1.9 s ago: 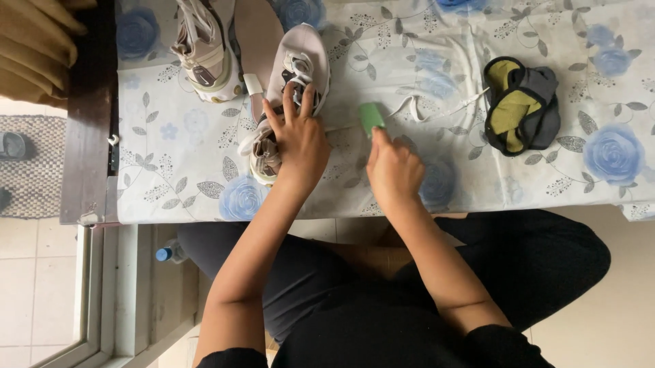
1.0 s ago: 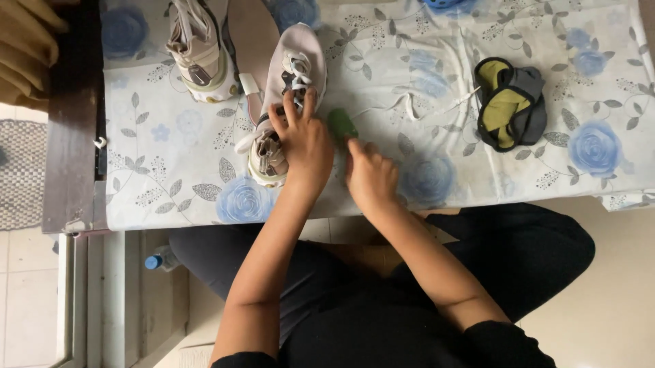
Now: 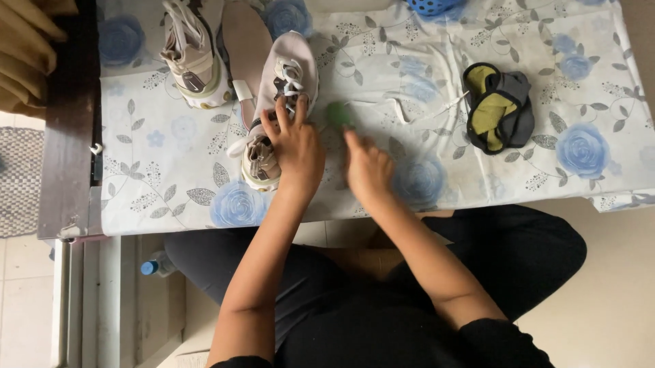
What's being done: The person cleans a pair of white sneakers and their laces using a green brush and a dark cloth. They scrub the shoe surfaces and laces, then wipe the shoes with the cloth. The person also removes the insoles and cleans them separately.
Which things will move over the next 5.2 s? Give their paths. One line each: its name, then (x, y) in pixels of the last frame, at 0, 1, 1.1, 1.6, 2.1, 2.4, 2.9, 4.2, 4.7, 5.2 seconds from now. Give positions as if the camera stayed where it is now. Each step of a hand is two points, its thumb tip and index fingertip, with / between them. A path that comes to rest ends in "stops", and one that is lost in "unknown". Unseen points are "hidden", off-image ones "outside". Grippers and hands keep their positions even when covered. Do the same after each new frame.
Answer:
green scrub brush: (344, 123) (418, 94) (439, 66) (463, 57) stops
dark grey and olive cloth: (498, 108) (498, 108) (498, 108) (510, 109) (363, 143) (338, 125) (355, 135) (421, 144) (426, 134) (424, 140)
white and pale pink sneaker: (279, 107) (285, 109) (286, 108) (285, 112) (282, 116) (282, 116) (299, 113) (306, 121) stops
white shoelace: (395, 106) (395, 106) (395, 106) (364, 129) (336, 149) (357, 163) (388, 183) (415, 141) (417, 124) (365, 146)
left hand: (310, 138)/(309, 135) (317, 136)/(317, 135) (324, 135)/(322, 134) (327, 148)/(333, 145) (377, 187)/(381, 189) (377, 184)/(383, 186) (326, 119)/(323, 111) (372, 112)/(375, 107) (369, 116)/(350, 79) (399, 122)/(396, 108)
right hand: (353, 150)/(345, 134) (425, 108)/(418, 100) (454, 80)/(446, 70) (554, 85)/(550, 99) (357, 116)/(360, 123) (315, 136)/(320, 116) (342, 140)/(343, 134) (436, 144)/(437, 138) (451, 130)/(452, 124) (441, 138)/(441, 125)

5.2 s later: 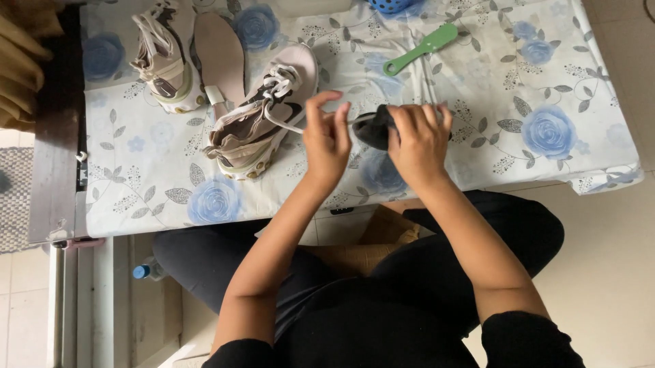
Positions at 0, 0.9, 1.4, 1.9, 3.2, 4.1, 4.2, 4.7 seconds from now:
dark grey and olive cloth: (381, 128) (371, 136) (388, 152) (382, 140) (356, 80) (395, 139) (387, 151) (361, 143)
white shoelace: (297, 129) (285, 126) (276, 124) stops
left hand: (344, 109)/(338, 95) (322, 120)/(312, 84) (357, 156)/(353, 122) (336, 159)/(333, 129) (289, 136)/(289, 111) (339, 144)/(335, 116) (345, 149)/(341, 126) (337, 152)/(322, 152)
right hand: (394, 124)/(389, 110) (351, 169)/(328, 155) (433, 104)/(430, 76) (403, 120)/(412, 115) (342, 81)/(334, 61) (367, 144)/(357, 119) (349, 160)/(341, 149) (373, 128)/(367, 91)

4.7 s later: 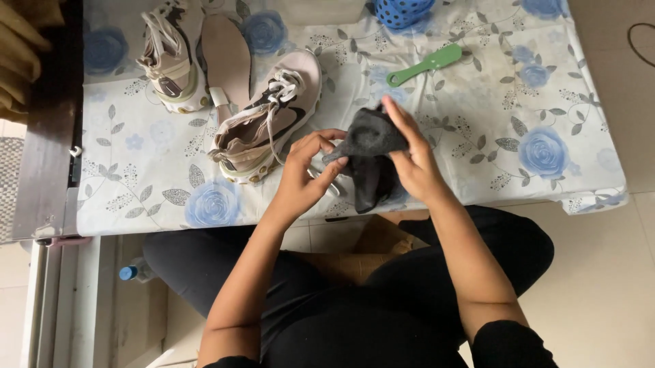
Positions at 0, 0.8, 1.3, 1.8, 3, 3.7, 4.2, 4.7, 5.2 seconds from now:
dark grey and olive cloth: (372, 151) (406, 54) (395, 146) (401, 148) (412, 142) (387, 139) (413, 129) (439, 139) (438, 147)
left hand: (349, 159)/(334, 158) (312, 102)/(331, 75) (338, 151)/(314, 130) (349, 113)/(337, 98) (337, 82)/(328, 99) (378, 177)/(377, 169) (361, 139)/(368, 134) (406, 171)/(408, 168) (216, 130)/(210, 117)
right hand: (384, 138)/(382, 101) (500, 50)/(513, 38) (455, 147)/(469, 158) (457, 175)/(467, 171) (515, 139)/(530, 121) (414, 118)/(425, 103) (458, 109)/(457, 111) (507, 171)/(496, 163) (359, 136)/(354, 127)

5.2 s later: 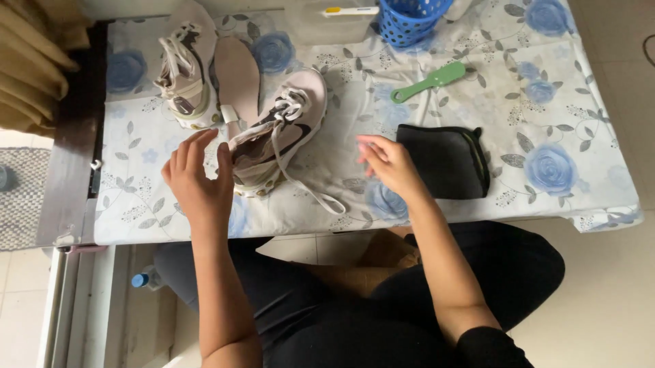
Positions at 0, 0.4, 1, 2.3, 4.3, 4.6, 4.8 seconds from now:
green scrub brush: (430, 82) (430, 82) (430, 82) (430, 82) hidden hidden (311, 15)
white and pale pink sneaker: (277, 133) (288, 138) (302, 143) (470, 110) stops
white shoelace: (309, 190) (309, 190) (373, 133) (370, 141) (339, 148) (329, 147) (323, 148)
left hand: (222, 145)/(217, 132) (304, 188)/(285, 160) (305, 188)/(286, 165) (279, 166)/(255, 142) (261, 152)/(259, 145) (261, 158)/(255, 145) (251, 156)/(244, 143)
right hand: (362, 149)/(357, 141) (299, 149)/(308, 143) (437, 138)/(429, 154) (373, 135)/(394, 101) unknown

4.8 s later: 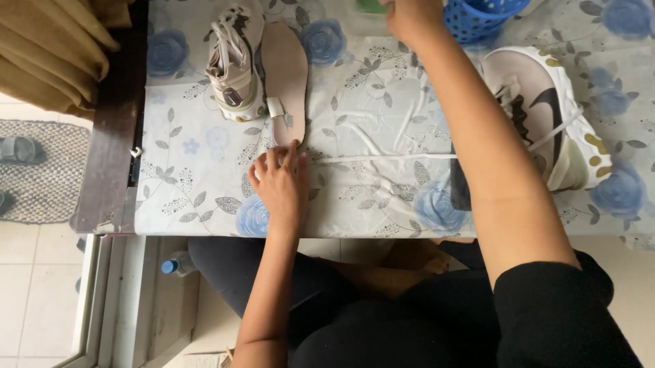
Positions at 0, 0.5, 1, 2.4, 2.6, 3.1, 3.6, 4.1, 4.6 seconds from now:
green scrub brush: (372, 6) (391, 11) (408, 15) (369, 171) (356, 172) (353, 176) (350, 182) (347, 184) (358, 176)
white shoelace: (381, 157) (386, 160) (384, 164) (409, 155) (408, 159) (411, 153) stops
left hand: (299, 159)/(294, 144) (312, 167)/(307, 160) (309, 169)/(307, 169) (324, 184)/(314, 186) (326, 187)/(316, 190) (324, 188)/(316, 190) (326, 189)/(317, 191) (327, 189)/(318, 192) (332, 187)/(322, 189)
right hand: (379, 13)/(378, 12) (426, 24)/(418, 13) (426, 46)/(423, 25) (376, 192)/(376, 182) (359, 194)/(354, 183) (362, 197)/(356, 184) (361, 197)/(357, 186) (358, 198)/(354, 189) (370, 190)/(366, 185)

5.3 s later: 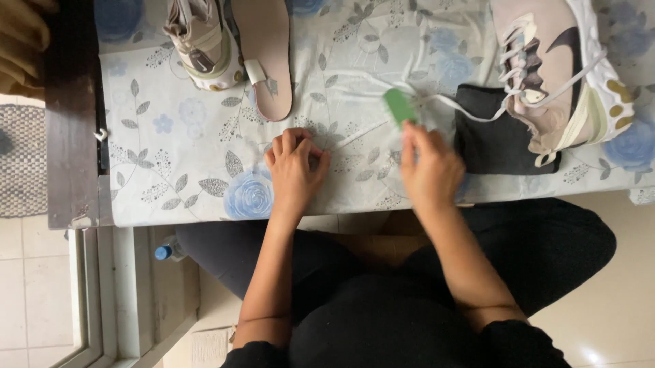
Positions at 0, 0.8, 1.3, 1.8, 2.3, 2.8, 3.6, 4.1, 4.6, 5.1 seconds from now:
green scrub brush: (403, 112) (421, 104) (412, 103) (386, 106) (361, 136) (341, 147) (425, 96) (414, 102) (385, 114) (360, 126)
white shoelace: (425, 100) (404, 110) (395, 114) (415, 99) (416, 101) (415, 116) (406, 110) (397, 113) (416, 103) (417, 103)
right hand: (399, 144)/(396, 136) (417, 128)/(415, 118) (408, 130)/(406, 127) (387, 138)/(386, 133) (371, 156)/(370, 153) (360, 159)/(356, 154) (421, 121)/(419, 114) (410, 133)/(409, 128) (391, 140)/(387, 136) (373, 147)/(369, 140)

